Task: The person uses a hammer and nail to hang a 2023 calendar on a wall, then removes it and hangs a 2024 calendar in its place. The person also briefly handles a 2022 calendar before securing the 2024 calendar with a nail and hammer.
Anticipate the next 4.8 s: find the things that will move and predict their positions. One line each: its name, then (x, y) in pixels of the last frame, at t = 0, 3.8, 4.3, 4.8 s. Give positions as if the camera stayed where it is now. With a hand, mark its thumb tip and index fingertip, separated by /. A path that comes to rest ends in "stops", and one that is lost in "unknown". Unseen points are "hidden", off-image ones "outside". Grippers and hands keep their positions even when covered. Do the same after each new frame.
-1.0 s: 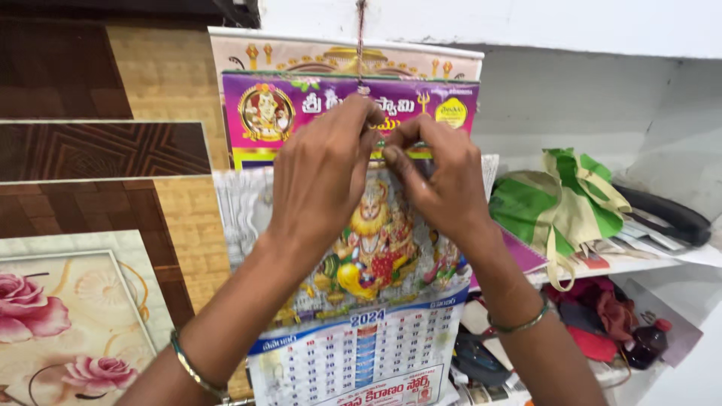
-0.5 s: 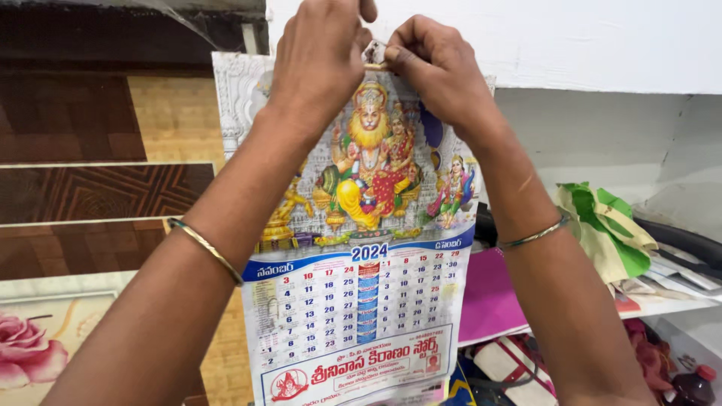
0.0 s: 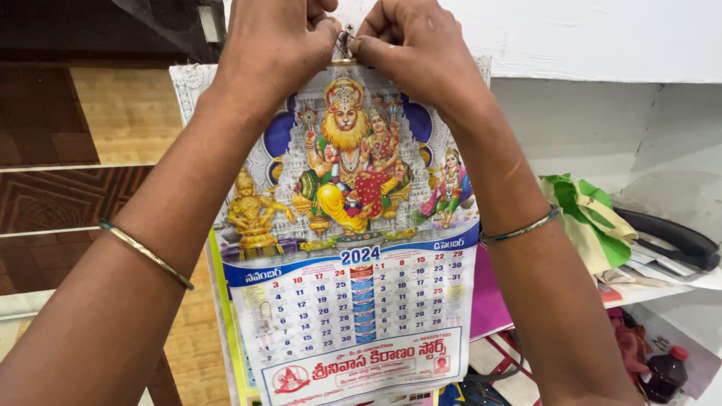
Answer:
2024 deity wall calendar: (352, 235) (333, 243) (312, 275) (288, 310)
right hand: (358, 43)/(371, 40) (354, 82)/(352, 82) unknown

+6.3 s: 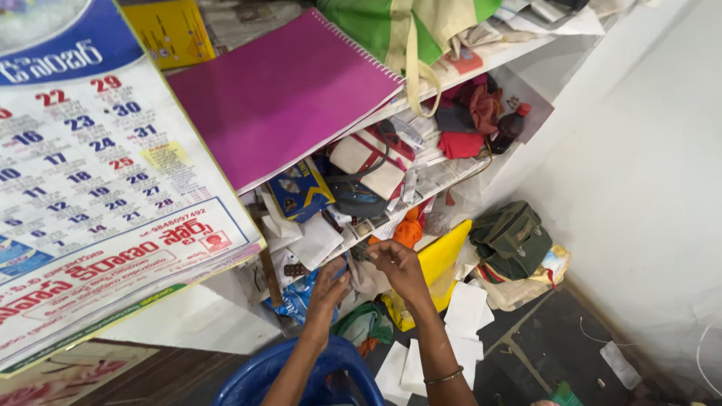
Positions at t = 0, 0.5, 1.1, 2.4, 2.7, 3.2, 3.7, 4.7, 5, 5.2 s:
wooden-handled hammer: (271, 277) (270, 278) (261, 279) (375, 318) (203, 322) hidden hidden hidden hidden hidden
left hand: (343, 277)/(339, 261) (279, 281)/(260, 290) (271, 270)/(267, 262) (167, 401)/(149, 395) unknown
right hand: (373, 257)/(369, 252) (353, 285)/(349, 279) (347, 292)/(343, 289) (348, 315)/(349, 281) (261, 313)/(265, 239) unknown

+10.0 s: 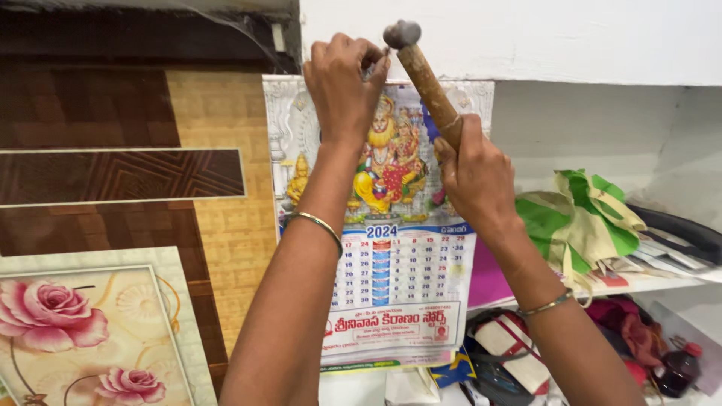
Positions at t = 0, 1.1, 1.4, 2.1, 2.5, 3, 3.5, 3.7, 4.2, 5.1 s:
wooden-handled hammer: (439, 107) (450, 104) (447, 105) (447, 109) (442, 113) (458, 104) (449, 104) (459, 105) (456, 104) (439, 111)

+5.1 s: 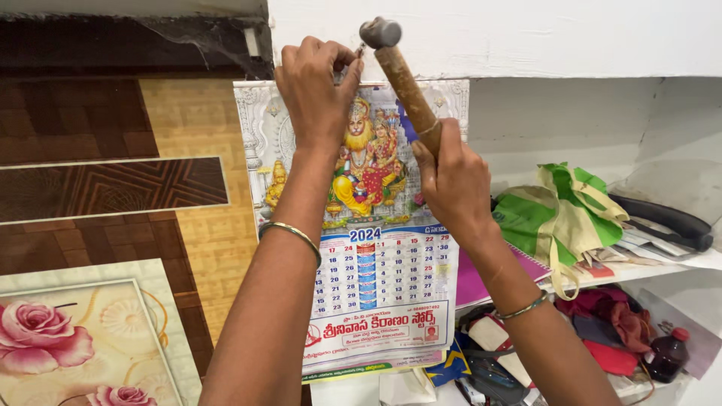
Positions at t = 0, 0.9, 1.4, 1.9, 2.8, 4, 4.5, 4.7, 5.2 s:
wooden-handled hammer: (416, 106) (411, 109) (437, 97) (413, 107) (423, 107) (414, 106) (419, 104) (416, 104) (408, 105)
right hand: (414, 142)/(436, 133) (414, 144)/(435, 134) (427, 134)/(451, 128) (416, 145)/(437, 136) (421, 144)/(442, 130) (414, 140)/(437, 131) (416, 139)/(438, 132) (417, 140)/(439, 131) (411, 140)/(433, 133)

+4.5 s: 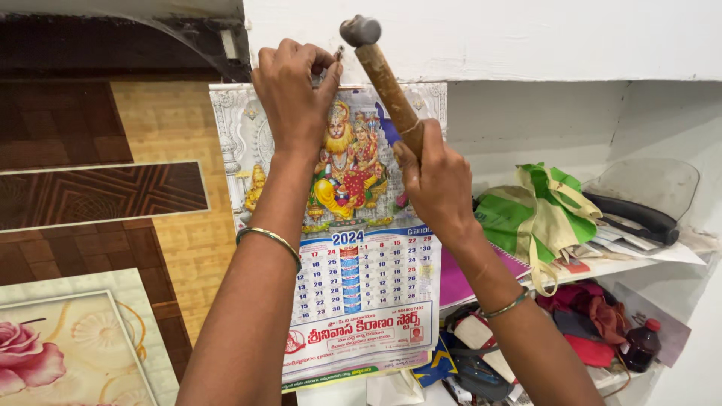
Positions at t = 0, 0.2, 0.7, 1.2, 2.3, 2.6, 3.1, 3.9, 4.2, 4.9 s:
wooden-handled hammer: (398, 107) (395, 107) (387, 108) (399, 102) (392, 108) (395, 110) (386, 120) (402, 110) stops

